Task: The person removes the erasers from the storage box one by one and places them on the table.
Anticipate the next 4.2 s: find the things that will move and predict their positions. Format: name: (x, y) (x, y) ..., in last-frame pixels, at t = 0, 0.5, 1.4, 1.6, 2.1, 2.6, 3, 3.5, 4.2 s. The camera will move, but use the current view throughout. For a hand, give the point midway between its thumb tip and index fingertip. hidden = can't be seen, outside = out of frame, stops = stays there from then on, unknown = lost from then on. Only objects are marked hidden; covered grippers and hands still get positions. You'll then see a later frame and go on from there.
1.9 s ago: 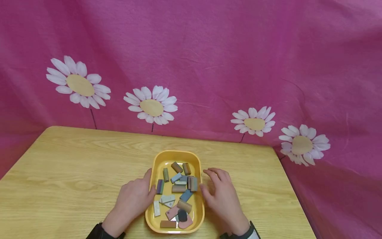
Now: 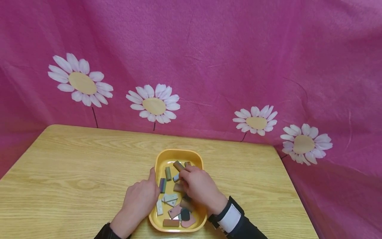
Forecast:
small pale green eraser: hidden (209, 170) hidden hidden (217, 175) stops
green striped eraser: (168, 174) (168, 174) (168, 174) (168, 174) (168, 174) (164, 173) (165, 172) (195, 155) (225, 168)
right hand: (184, 178) (214, 163) (210, 161) (200, 158) (170, 174) (166, 173) (168, 173) (195, 152) (225, 160)

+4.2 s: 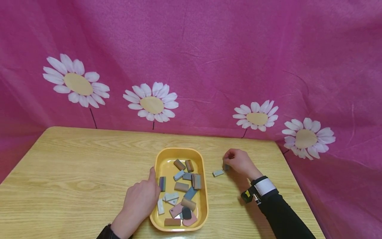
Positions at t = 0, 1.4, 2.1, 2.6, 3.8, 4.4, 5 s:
beige-grey eraser: (181, 187) (179, 187) (190, 169) (213, 157) (215, 160) stops
right hand: (226, 158) (184, 190) (195, 170) (216, 157) (182, 188) (186, 205) (188, 195)

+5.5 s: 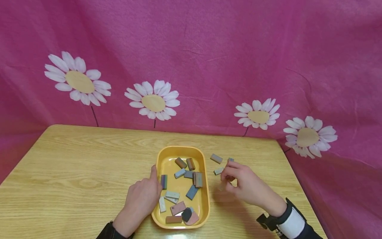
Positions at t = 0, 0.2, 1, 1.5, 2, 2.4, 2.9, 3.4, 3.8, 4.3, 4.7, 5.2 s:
tan eraser: (226, 184) (230, 191) (233, 192) stops
black oval eraser: (187, 214) (187, 214) (187, 214) (187, 214) (187, 213) (188, 211) (188, 209) (217, 165) (216, 166) stops
right hand: (225, 181) (233, 187) (216, 180) (182, 203) (183, 214) (185, 214) (191, 209) (213, 166) (214, 166) (200, 165) (195, 180) (203, 173)

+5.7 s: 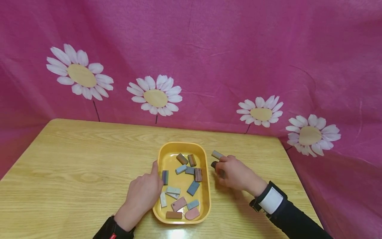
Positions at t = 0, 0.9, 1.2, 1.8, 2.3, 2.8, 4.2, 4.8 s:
purple and green striped eraser: (165, 177) (165, 177) (165, 177) (165, 180) (169, 180) (172, 180) (218, 194) hidden
right hand: (220, 174) (198, 164) (180, 169) (170, 182) (174, 181) (178, 177) (220, 187) (179, 190)

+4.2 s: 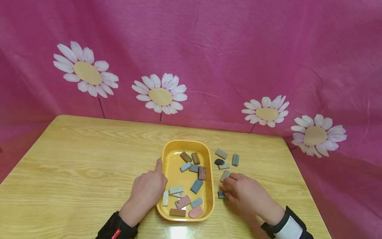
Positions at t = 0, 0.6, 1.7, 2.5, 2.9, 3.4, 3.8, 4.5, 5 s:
pale mint eraser: (176, 190) (176, 190) (196, 158) (223, 149) stops
right hand: (224, 187) (183, 190) (199, 159) (222, 147) (205, 151) (182, 183) (176, 194) stops

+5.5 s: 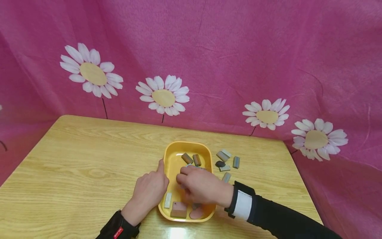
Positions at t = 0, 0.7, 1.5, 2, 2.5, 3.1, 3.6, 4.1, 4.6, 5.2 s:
white eraser with a dot: hidden (232, 177) (237, 178) (240, 178) (240, 178) (240, 178) (240, 178) (240, 178) (240, 178) hidden
long brown eraser: (178, 214) (178, 214) (178, 214) (178, 214) (175, 213) (184, 196) (230, 192) (240, 198) (242, 201) hidden
right hand: (187, 186) (230, 175) (230, 166) (192, 187) (176, 210) (190, 196) (228, 190) (240, 197) (237, 182) (198, 176)

